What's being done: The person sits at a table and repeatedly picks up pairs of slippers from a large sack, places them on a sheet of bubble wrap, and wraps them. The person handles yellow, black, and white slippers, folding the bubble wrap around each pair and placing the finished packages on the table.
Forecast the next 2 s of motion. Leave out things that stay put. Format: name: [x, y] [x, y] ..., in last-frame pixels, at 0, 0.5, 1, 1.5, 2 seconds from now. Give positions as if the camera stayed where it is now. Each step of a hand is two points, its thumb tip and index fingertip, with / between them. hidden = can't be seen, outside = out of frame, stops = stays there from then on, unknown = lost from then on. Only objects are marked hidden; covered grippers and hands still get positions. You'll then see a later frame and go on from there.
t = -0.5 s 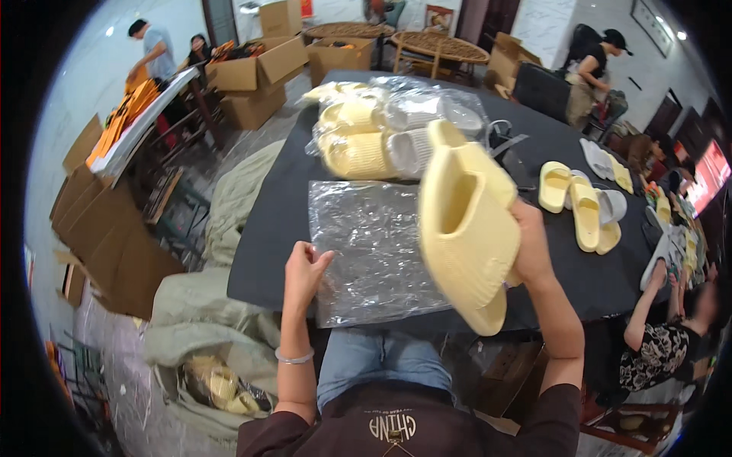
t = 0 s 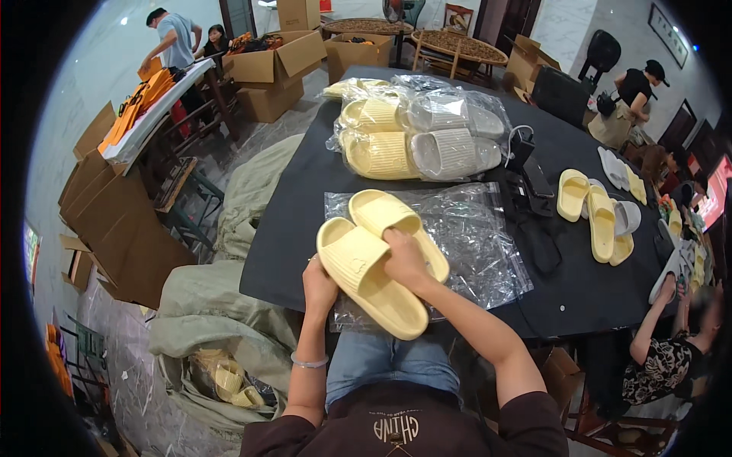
pair of yellow slippers: [382, 260] [435, 279] [464, 271] [422, 270] [422, 270]
left hand: [337, 263]/[334, 254] [344, 241]/[328, 219] [348, 209]/[339, 195] [337, 205]/[332, 200] [341, 203]/[332, 201]
right hand: [386, 255]/[384, 245] [441, 277]/[439, 267] [470, 266]/[471, 254] [452, 258]/[450, 253] [474, 182]/[476, 189]

